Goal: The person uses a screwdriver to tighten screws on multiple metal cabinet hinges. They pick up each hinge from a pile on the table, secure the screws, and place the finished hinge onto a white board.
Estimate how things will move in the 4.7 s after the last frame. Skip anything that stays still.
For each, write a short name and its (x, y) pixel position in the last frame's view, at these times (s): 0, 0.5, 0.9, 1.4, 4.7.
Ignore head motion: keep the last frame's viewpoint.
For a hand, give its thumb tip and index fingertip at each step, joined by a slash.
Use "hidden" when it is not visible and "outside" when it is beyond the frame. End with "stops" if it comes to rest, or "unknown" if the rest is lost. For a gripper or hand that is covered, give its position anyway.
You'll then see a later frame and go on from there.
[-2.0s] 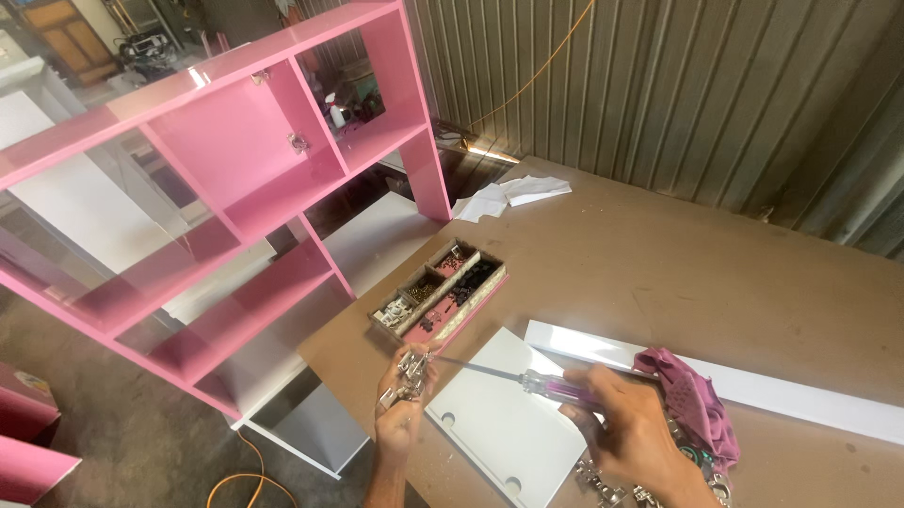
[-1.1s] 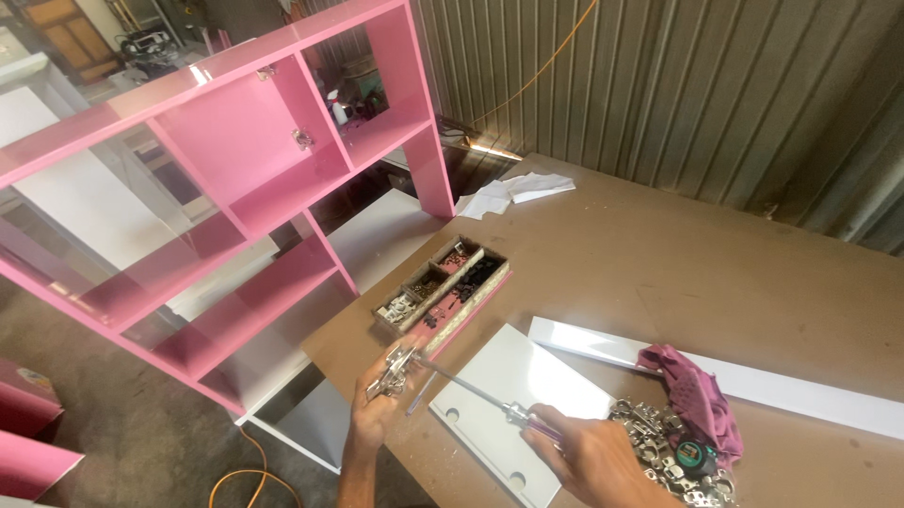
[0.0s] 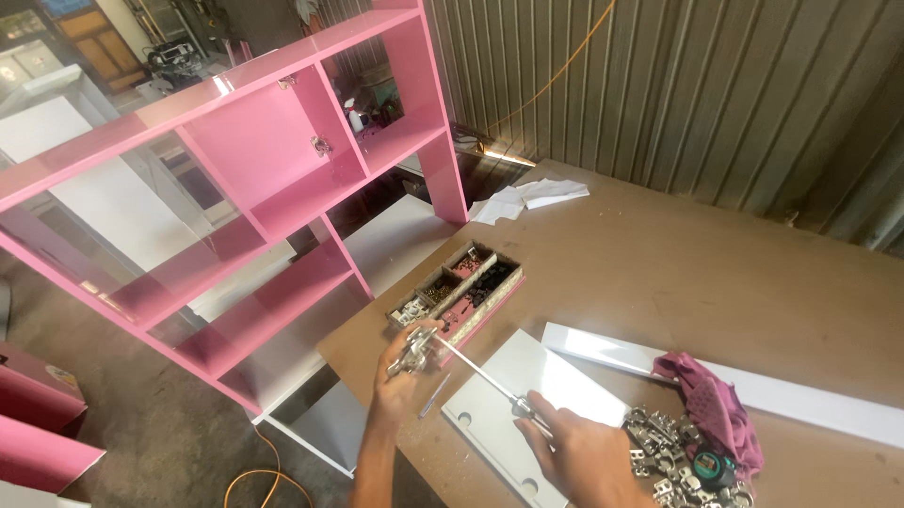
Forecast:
purple-handled screwdriver: (510, 397) (528, 416) (545, 414) outside (545, 468)
metal cabinet hinge: (414, 351) (424, 354) (422, 360) (438, 469) (450, 447)
left hand: (413, 385)/(437, 331) (430, 384)/(438, 324) (422, 378)/(430, 331) (451, 478)/(441, 468) (467, 402)/(493, 370)
right hand: (522, 426)/(530, 400) (550, 448)/(553, 411) (562, 448)/(567, 419) outside (574, 491)/(551, 507)

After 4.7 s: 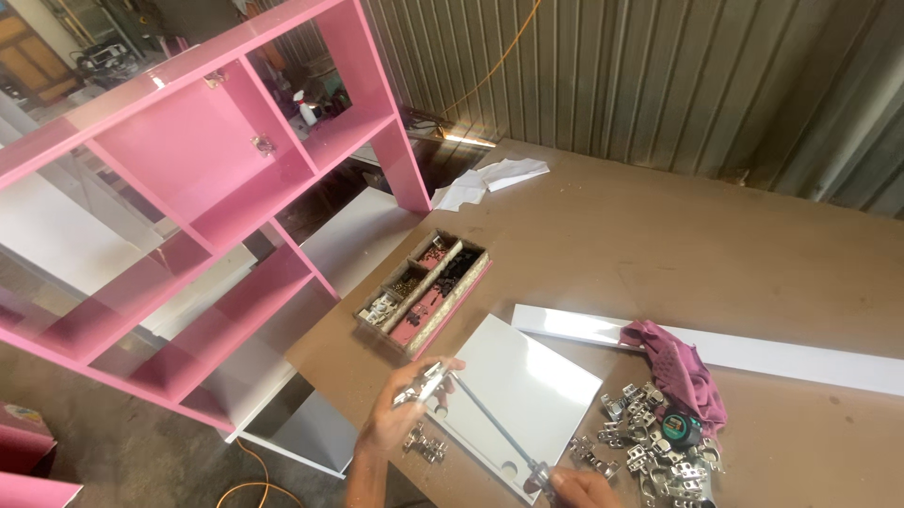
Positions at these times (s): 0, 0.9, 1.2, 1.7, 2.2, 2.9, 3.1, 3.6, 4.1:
purple-handled screwdriver: (520, 452) (519, 435) (525, 425) (519, 422) (520, 396) (506, 396) (503, 400) (503, 398) (498, 418)
metal cabinet hinge: (422, 384) (413, 381) (407, 383) (401, 387) (398, 386) (380, 382) stops
left hand: (427, 403)/(452, 366) (400, 378)/(439, 362) (404, 390)/(432, 366) (387, 394)/(423, 365) (409, 413)/(417, 367) (390, 409)/(399, 366) (389, 412)/(399, 369) (380, 417)/(397, 370) (384, 415)/(410, 368)
right hand: (549, 470)/(529, 489) (536, 469)/(543, 453) (575, 449)/(546, 432) (549, 440)/(548, 436) (581, 426)/(579, 414) (554, 416)/(557, 397) (553, 426)/(557, 407) (538, 428)/(549, 405) (519, 454)/(521, 411)

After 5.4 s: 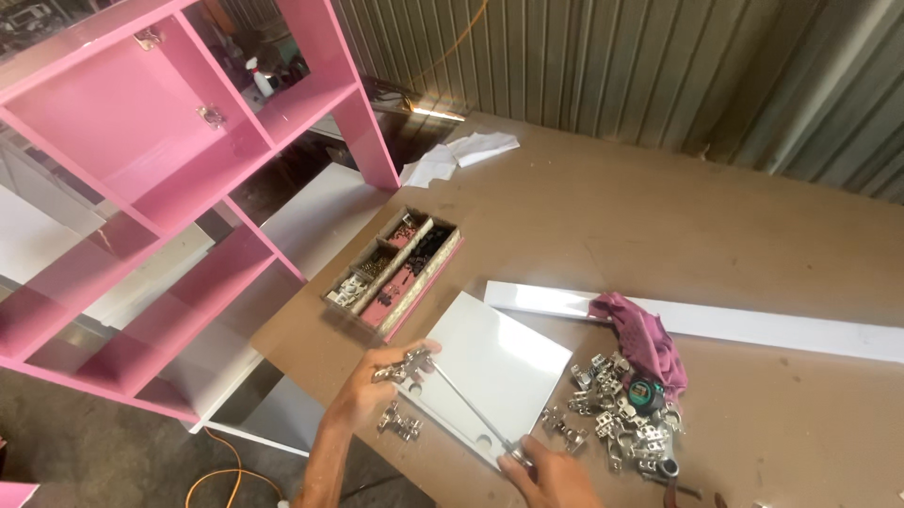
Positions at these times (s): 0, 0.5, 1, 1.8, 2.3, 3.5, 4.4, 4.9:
purple-handled screwdriver: (494, 433) (495, 422) (494, 411) (508, 395) (521, 367) (511, 347) (513, 356) (518, 348)
metal cabinet hinge: (405, 367) (396, 361) (385, 353) (384, 369) (387, 363) (380, 366) (378, 373) (366, 380)
left hand: (395, 392)/(438, 354) (397, 383)/(435, 349) (392, 375)/(407, 322) (398, 390)/(412, 332) (406, 384)/(411, 331) (403, 386)/(405, 327) (402, 386)/(404, 330) (382, 393)/(388, 334)
right hand: (502, 456)/(516, 460) (505, 442)/(505, 456) (526, 438)/(511, 414) (574, 386)/(542, 411) (562, 381)/(578, 368) (565, 346)/(569, 328) (557, 354)/(560, 352) (580, 341)/(579, 346)

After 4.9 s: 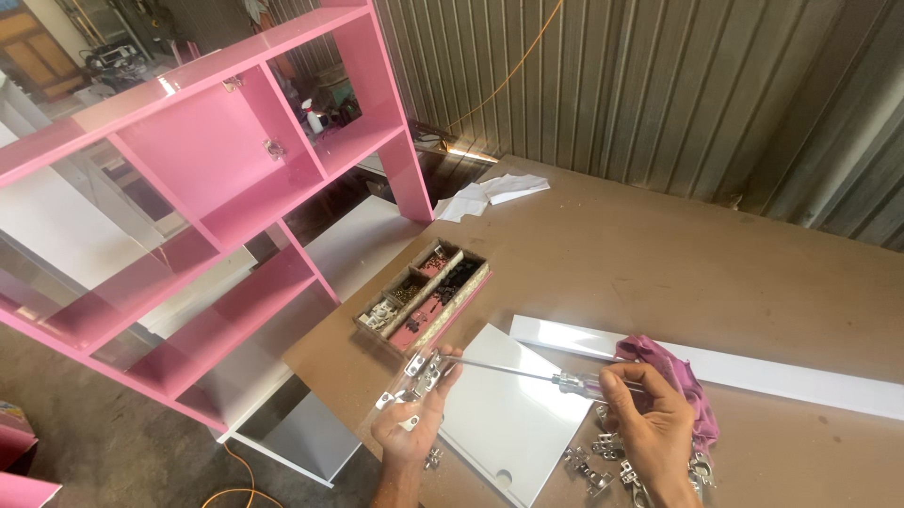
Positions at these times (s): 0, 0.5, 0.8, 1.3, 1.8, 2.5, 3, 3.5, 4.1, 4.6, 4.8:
purple-handled screwdriver: (545, 377) (542, 385) (545, 393) (538, 414) (538, 412) (688, 497) (591, 440) (587, 427) (530, 404) (559, 423) (571, 382)
metal cabinet hinge: (417, 380) (423, 379) (420, 375) (422, 369) (429, 358) (403, 430) stops
metal cabinet hinge: (586, 470) (586, 470) (586, 470) (586, 470) (586, 470) (586, 470) (581, 470) (561, 445) (533, 473) (497, 436) (508, 431)
left hand: (415, 407)/(424, 352) (421, 406)/(437, 353) (426, 412)/(445, 353) (423, 403)/(443, 345) (431, 392)/(450, 340) (394, 429)/(395, 439) unknown
right hand: (606, 374)/(605, 380) (600, 415)/(591, 383) (595, 423)/(591, 397) (581, 453)/(581, 417) (578, 443)/(573, 423) outside (589, 459)/(598, 482) (564, 446)/(561, 443) (540, 464)/(526, 458) (541, 439)/(513, 447) (531, 429)/(534, 429)

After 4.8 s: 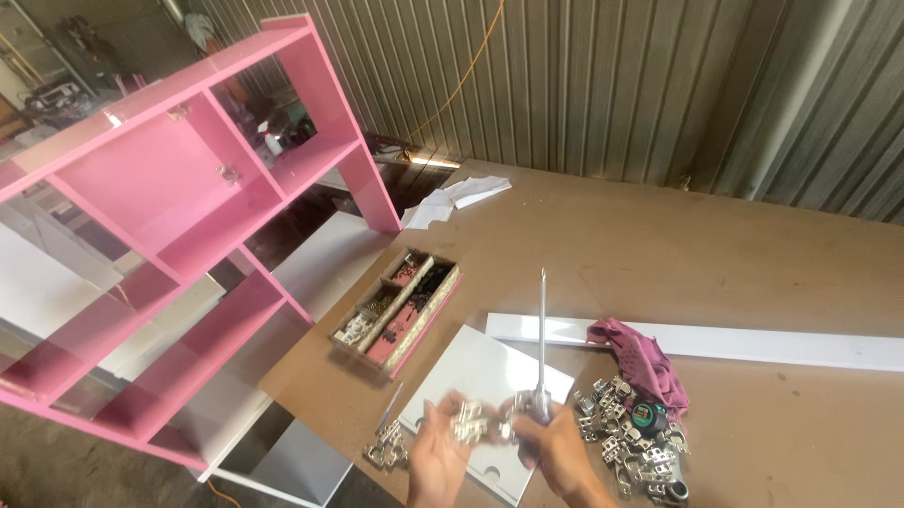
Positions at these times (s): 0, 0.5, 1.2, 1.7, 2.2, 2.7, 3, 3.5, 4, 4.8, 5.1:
purple-handled screwdriver: (541, 370) (500, 408) (499, 442) (497, 443) (498, 440) (508, 441) (502, 436) (519, 410) (516, 404) (501, 402) (493, 404)
metal cabinet hinge: (480, 422) (456, 402) (408, 392) (404, 397) (404, 392) (401, 390) (406, 386) (408, 381) (402, 386) (391, 385) (385, 386)
left hand: (440, 407)/(470, 403) (482, 434)/(424, 369) (400, 418)/(407, 350) (400, 426)/(407, 359) (409, 423)/(416, 362) (406, 423)/(427, 357) (409, 418)/(431, 359) (411, 413)/(421, 351) (403, 416)/(412, 357) (395, 413)/(403, 361) (387, 416)/(398, 362)
right hand: (507, 420)/(511, 420) (468, 447)/(463, 440) (525, 481)/(519, 451) (523, 476)/(516, 451) (526, 475)/(515, 452) (541, 454)/(523, 481) (528, 464)/(523, 458) (597, 401)/(564, 422) (560, 408)/(576, 416) (539, 429)/(551, 410) (534, 432)/(532, 405)

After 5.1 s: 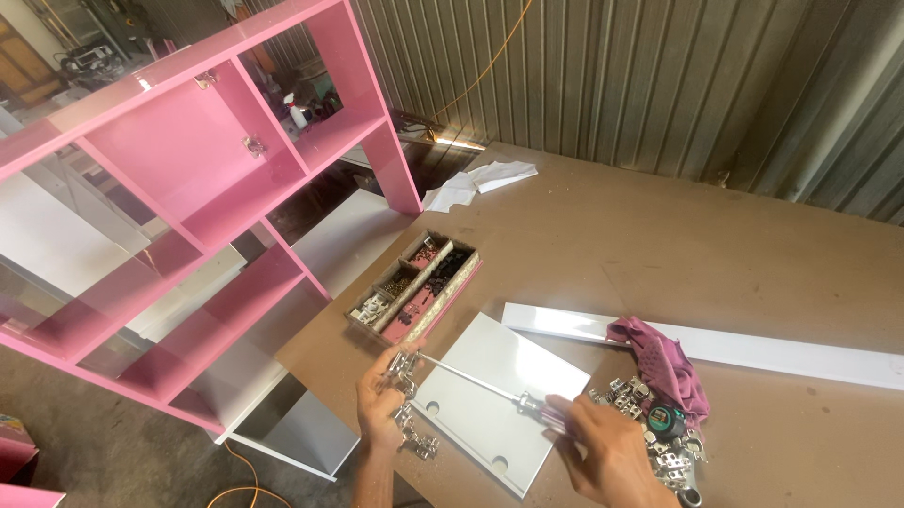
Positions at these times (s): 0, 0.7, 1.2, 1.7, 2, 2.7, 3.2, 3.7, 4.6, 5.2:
purple-handled screwdriver: (508, 397) (507, 429) (498, 408) (498, 419) (486, 433) (481, 438) (491, 447) (498, 440) (500, 431) (498, 429)
metal cabinet hinge: (400, 370) (412, 381) (414, 354) (418, 357) (401, 355) (404, 362) (407, 365) (411, 366) (403, 362) (409, 372)
left hand: (400, 398)/(413, 346) (421, 391)/(437, 354) (413, 380)/(442, 335) (415, 384)/(446, 335) (396, 379)/(419, 321) (398, 391)/(416, 330) (404, 393)/(429, 336) (410, 395)/(435, 334) (396, 395)/(415, 335) (405, 400)/(427, 346)
right hand: (550, 429)/(549, 401) (524, 459)/(539, 454) (510, 439)/(524, 427) (514, 436)/(515, 447) (508, 457)/(502, 454) (504, 462)/(492, 461) (521, 466)/(495, 491) (520, 445)/(513, 480) (520, 452)/(513, 472) (516, 451)/(512, 463)

